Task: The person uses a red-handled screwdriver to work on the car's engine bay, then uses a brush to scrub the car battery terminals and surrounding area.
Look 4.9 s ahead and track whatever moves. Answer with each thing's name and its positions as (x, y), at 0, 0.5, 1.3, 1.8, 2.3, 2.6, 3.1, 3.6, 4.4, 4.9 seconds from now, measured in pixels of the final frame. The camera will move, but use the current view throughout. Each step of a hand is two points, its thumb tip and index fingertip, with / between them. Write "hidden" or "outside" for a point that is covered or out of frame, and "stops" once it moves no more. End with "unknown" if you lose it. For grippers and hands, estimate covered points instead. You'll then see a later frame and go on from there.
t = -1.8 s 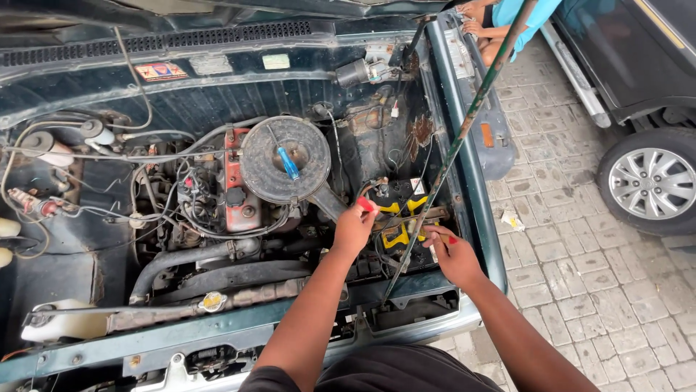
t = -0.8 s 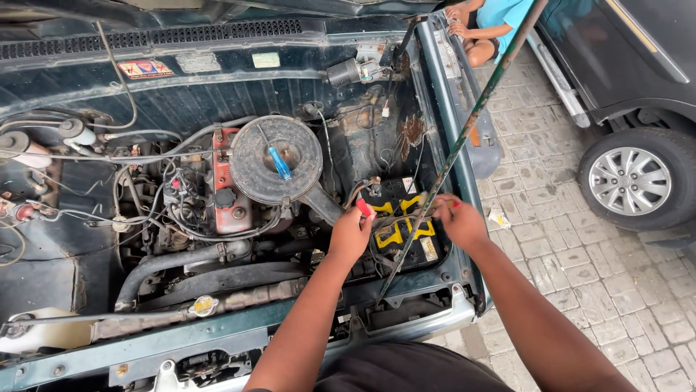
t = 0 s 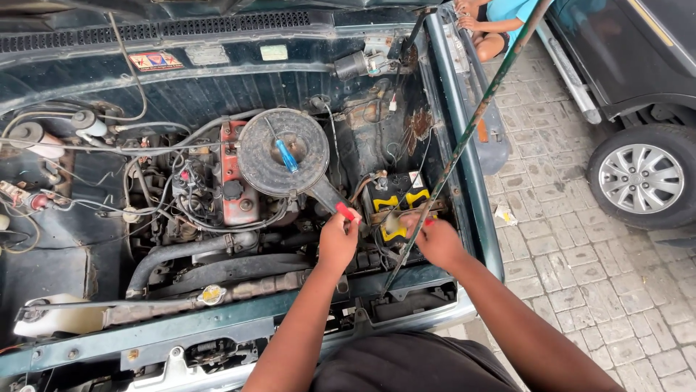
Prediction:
red-handled screwdriver: (346, 212) (341, 237) (324, 254) (346, 267) (361, 263) (363, 267) (360, 270) (347, 273) (357, 275) (359, 284)
small brush with red-tipped handle: (407, 222) (410, 238) (382, 260) (441, 267) (472, 261) (477, 273) (448, 287) (425, 282) (406, 283) (421, 282)
left hand: (355, 221)/(358, 217) (348, 248)/(351, 245) (331, 264)/(336, 260) (350, 277)/(353, 275) (362, 268)/(364, 268) (372, 281)/(375, 279) (361, 274)/(367, 273) (350, 279)/(357, 276) (362, 280)/(368, 277) (361, 286)/(366, 284)
right hand: (409, 227)/(409, 241) (411, 243)/(412, 252) (386, 254)/(377, 255) (444, 272)/(451, 285) (466, 264)/(477, 271) (479, 281)/(469, 276) (449, 294)/(447, 290) (428, 295)/(421, 286) (411, 284)/(403, 287) (429, 283)/(418, 284)

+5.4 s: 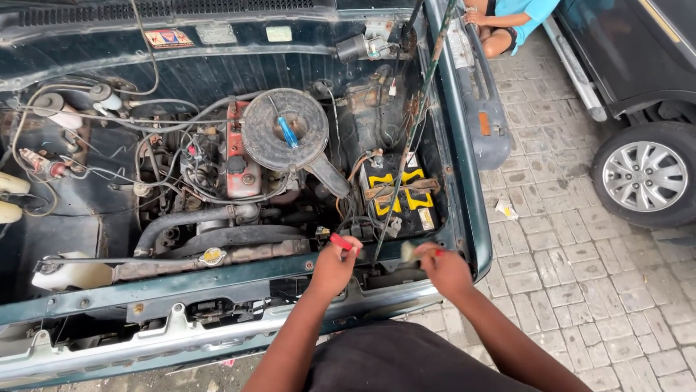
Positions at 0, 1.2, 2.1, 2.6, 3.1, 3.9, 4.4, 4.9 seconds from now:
red-handled screwdriver: (346, 245) (329, 249) (313, 252) (318, 255) (319, 252) (299, 259) (287, 271) (287, 267)
small brush with red-tipped handle: (420, 253) (406, 249) (361, 261) (359, 260) (364, 260) (342, 262) (331, 263) (322, 255)
left hand: (351, 249)/(358, 244) (335, 253)/(344, 248) (316, 255)/(325, 255) (323, 259)/(332, 255) (326, 250)/(337, 247) (303, 263)/(310, 261) (292, 273)/(301, 267) (295, 273)/(302, 268)
right hand: (431, 254)/(418, 259) (412, 249)/(401, 250) (364, 267)/(357, 255) (360, 258)/(355, 262) (363, 263)/(366, 262) (339, 263)/(336, 261) (329, 261)/(328, 262) (325, 254)/(323, 261)

